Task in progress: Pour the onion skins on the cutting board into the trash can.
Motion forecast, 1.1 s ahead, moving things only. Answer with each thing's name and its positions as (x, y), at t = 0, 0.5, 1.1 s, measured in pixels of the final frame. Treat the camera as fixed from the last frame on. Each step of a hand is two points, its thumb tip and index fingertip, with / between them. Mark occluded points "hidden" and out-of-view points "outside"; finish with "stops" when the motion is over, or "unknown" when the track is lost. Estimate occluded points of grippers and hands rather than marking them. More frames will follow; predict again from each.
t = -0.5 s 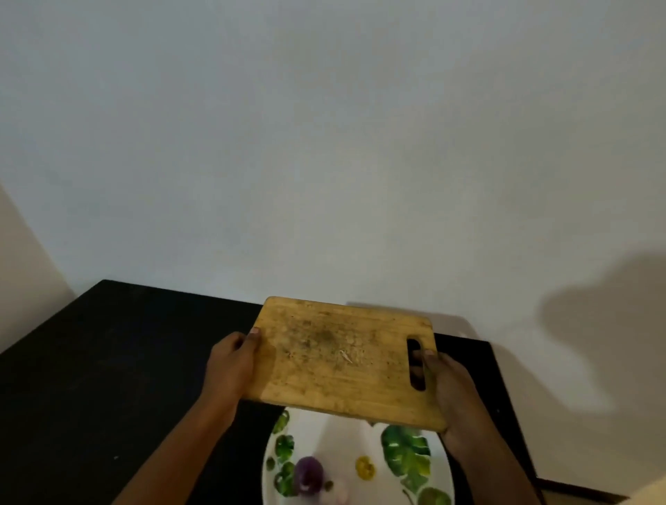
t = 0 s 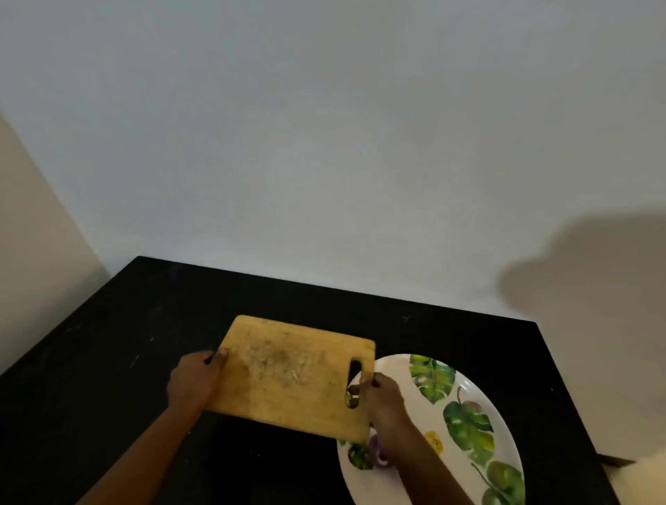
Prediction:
wooden cutting board: (291, 377) (251, 412) (254, 418)
left hand: (223, 346)/(227, 359) (204, 393)/(189, 396) (214, 410)/(181, 396)
right hand: (362, 379)/(355, 381) (298, 430)/(325, 408) (293, 426)/(323, 408)

